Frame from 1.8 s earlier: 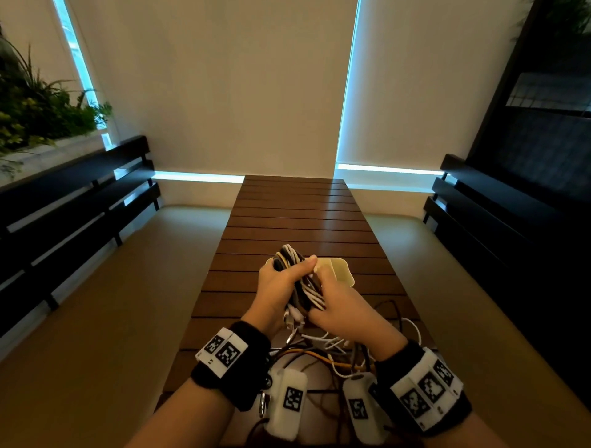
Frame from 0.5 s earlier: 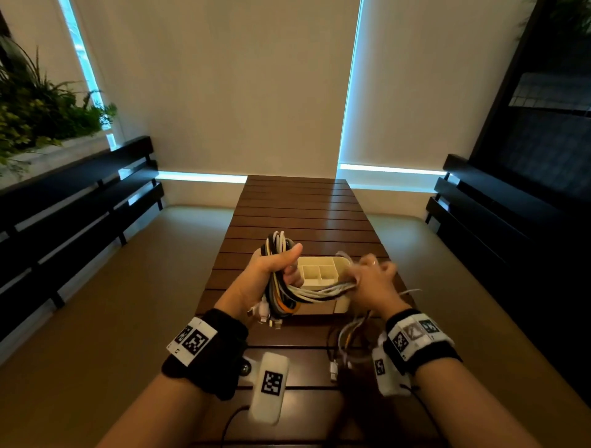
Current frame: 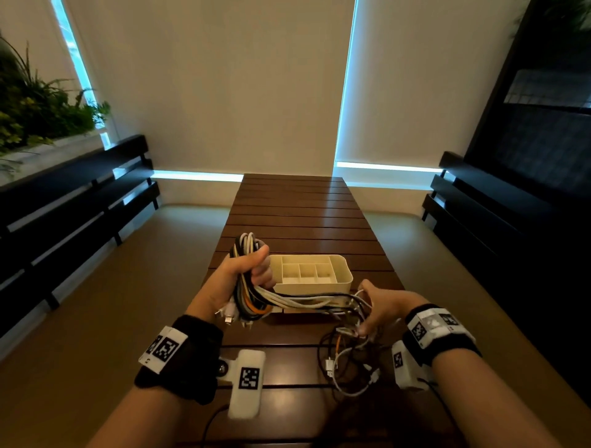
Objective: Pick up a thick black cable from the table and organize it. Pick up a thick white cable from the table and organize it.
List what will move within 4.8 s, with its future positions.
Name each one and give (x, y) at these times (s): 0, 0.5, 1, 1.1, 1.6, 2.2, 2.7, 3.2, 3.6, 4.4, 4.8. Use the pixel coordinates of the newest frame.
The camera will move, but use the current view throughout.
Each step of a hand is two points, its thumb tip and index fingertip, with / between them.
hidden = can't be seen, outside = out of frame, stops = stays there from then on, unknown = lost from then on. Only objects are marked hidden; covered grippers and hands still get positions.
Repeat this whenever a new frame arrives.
bundle of white, black and orange data cables: (251, 282) (223, 277) (210, 281) (214, 284) (208, 292) (189, 291) (244, 284) (257, 297) (284, 310) (276, 305) (270, 298)
left hand: (272, 253)/(263, 257) (238, 243)/(229, 250) (228, 245)/(213, 261) (233, 255)/(223, 257) (235, 274)/(215, 276) (218, 270)/(195, 274) (267, 269)/(250, 266) (285, 280)/(267, 285) (309, 294)/(311, 289) (297, 299)/(289, 275) (285, 290)/(278, 269)
right hand: (358, 332)/(353, 296) (391, 283)/(397, 287) (399, 270)/(396, 283) (396, 261)/(388, 265) (380, 234)/(386, 266) (395, 278)/(402, 288) (293, 294)/(288, 267) (321, 312)/(314, 305) (308, 278)/(300, 258) (322, 293)/(322, 297) (352, 280)/(348, 282)

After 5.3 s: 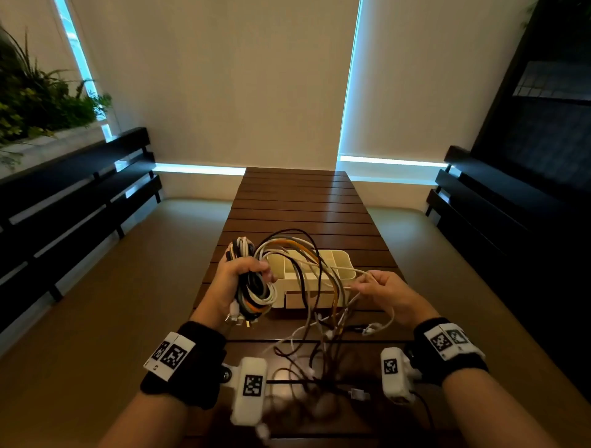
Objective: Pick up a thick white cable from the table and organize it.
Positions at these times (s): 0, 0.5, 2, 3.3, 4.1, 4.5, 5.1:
bundle of white, black and orange data cables: (251, 282) (258, 277) (282, 277) (297, 266) (310, 267) (307, 304) (317, 300)
left hand: (270, 269)/(263, 264) (277, 269)/(268, 249) (296, 267)/(279, 245) (322, 257)/(297, 225) (337, 270)/(318, 242) (327, 297)/(326, 295) (331, 287)/(328, 276)
right hand: (350, 287)/(352, 291) (362, 350)/(366, 320) (310, 273)/(309, 244) (330, 243)/(300, 225) (322, 265)/(292, 301) (344, 257)/(344, 267) (319, 262)/(314, 269)

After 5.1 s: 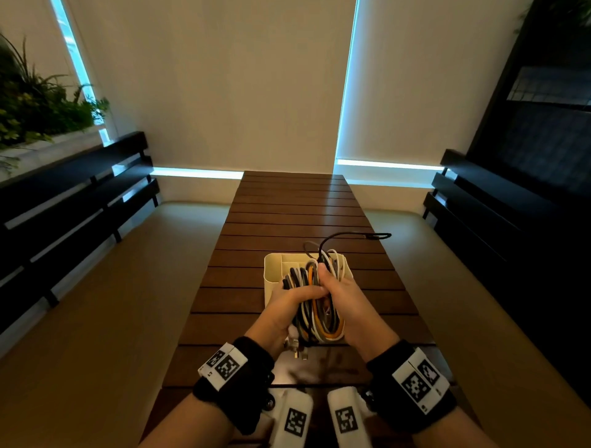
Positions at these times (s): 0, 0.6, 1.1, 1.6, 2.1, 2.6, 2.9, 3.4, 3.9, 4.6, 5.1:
bundle of white, black and orange data cables: (314, 303) (314, 306) (313, 303) (318, 316) (318, 311) (306, 298) (290, 289) (274, 283) stops
left hand: (328, 291)/(325, 280) (329, 298)/(320, 275) (328, 300)/(319, 272) (345, 317)/(326, 281) (330, 324)/(325, 287) (311, 316)/(319, 276) (299, 297)/(296, 263) (286, 285)/(275, 257) (288, 281)/(277, 254) (285, 281)/(275, 254) (288, 286)/(277, 259)
right hand: (316, 266)/(311, 273) (321, 258)/(294, 277) (318, 251)/(299, 280) (323, 270)/(297, 269) (360, 280)/(366, 299) (335, 317)/(328, 299) (349, 313)/(344, 309) (354, 272)/(360, 266) (344, 313)/(343, 311) (401, 263)/(398, 270) (391, 280)/(400, 277)

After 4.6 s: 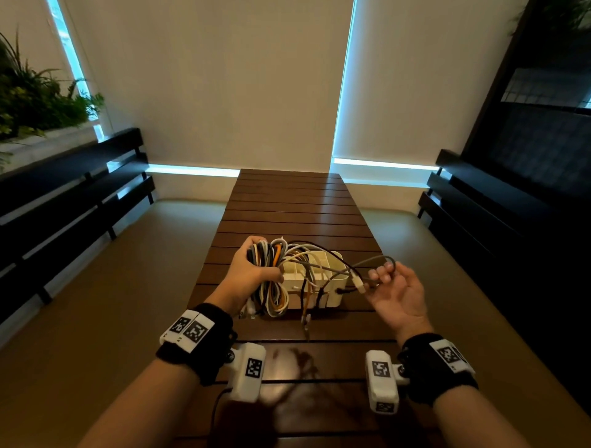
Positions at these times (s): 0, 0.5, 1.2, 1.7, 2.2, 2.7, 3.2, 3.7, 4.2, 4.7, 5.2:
bundle of white, black and orange data cables: (272, 277) (274, 281) (275, 287) (266, 293) (281, 293) (279, 276) (288, 278) (280, 291) (277, 285) (284, 274) (286, 278)
left hand: (282, 277)/(272, 250) (285, 281)/(274, 255) (285, 290)/(275, 264) (274, 295)/(264, 269) (291, 301)/(286, 267) (291, 278)/(274, 253) (307, 277)/(287, 254) (302, 278)/(302, 277) (294, 271)/(304, 278) (302, 267)/(282, 251) (298, 278)/(275, 255)
right hand: (396, 259)/(393, 267) (386, 277)/(395, 274) (342, 285)/(333, 277) (411, 255)/(408, 253) (304, 298)/(314, 233) (311, 266)/(307, 277) (265, 325)/(286, 271) (260, 341)/(284, 284) (274, 266)/(310, 229) (304, 266)/(320, 247) (314, 275)/(287, 326)

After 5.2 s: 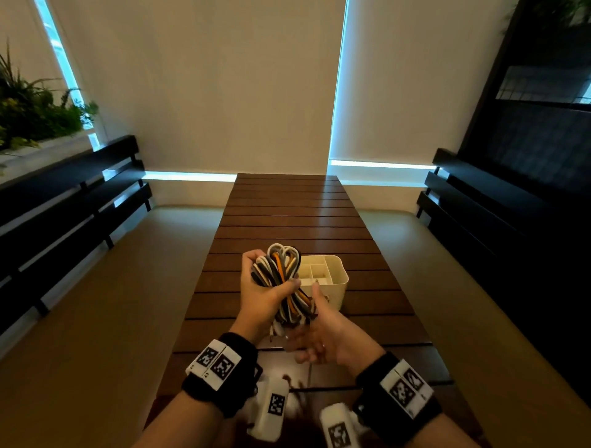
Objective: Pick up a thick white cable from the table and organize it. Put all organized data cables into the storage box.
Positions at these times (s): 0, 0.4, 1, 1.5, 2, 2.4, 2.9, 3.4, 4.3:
bundle of white, black and orange data cables: (284, 285) (288, 305) (303, 307) (302, 307) (301, 322) (301, 319) (287, 309) (283, 314) (290, 323)
left hand: (296, 286)/(272, 263) (303, 300)/(291, 287) (316, 306)/(303, 282) (323, 299)/(299, 277) (320, 317)/(302, 293) (314, 313)/(305, 291) (300, 300)/(302, 299) (295, 313)/(301, 308) (301, 316)/(314, 309)
right hand: (313, 282)/(286, 336) (318, 283)/(315, 291) (313, 287)/(302, 287) (316, 269)/(293, 276) (285, 322)/(278, 322) (320, 271)/(294, 286) (364, 273)/(366, 279) (393, 272)/(389, 275) (316, 311)/(309, 308)

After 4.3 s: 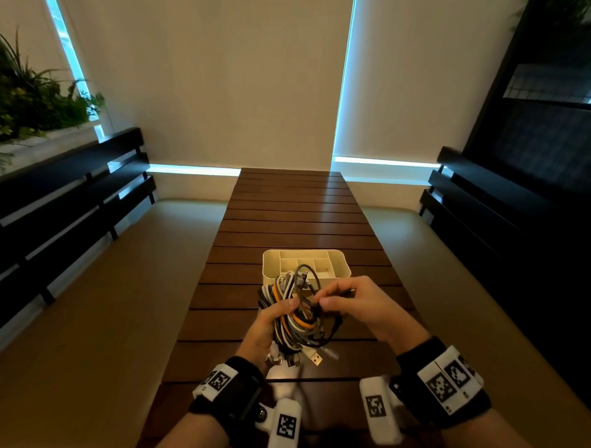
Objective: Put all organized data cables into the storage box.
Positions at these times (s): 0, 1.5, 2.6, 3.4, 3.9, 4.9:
bundle of white, black and orange data cables: (295, 312) (292, 307) (311, 324) (295, 297) (295, 302) (295, 312)
left hand: (306, 305)/(318, 300) (311, 290)/(302, 284) (321, 305)/(330, 303) (308, 283)/(286, 271) (306, 295)/(289, 274) (307, 304)/(287, 288)
right hand: (320, 302)/(313, 298) (294, 288)/(297, 282) (297, 314)/(316, 308) (326, 285)/(292, 304) (339, 276)/(306, 287) (317, 284)/(317, 287)

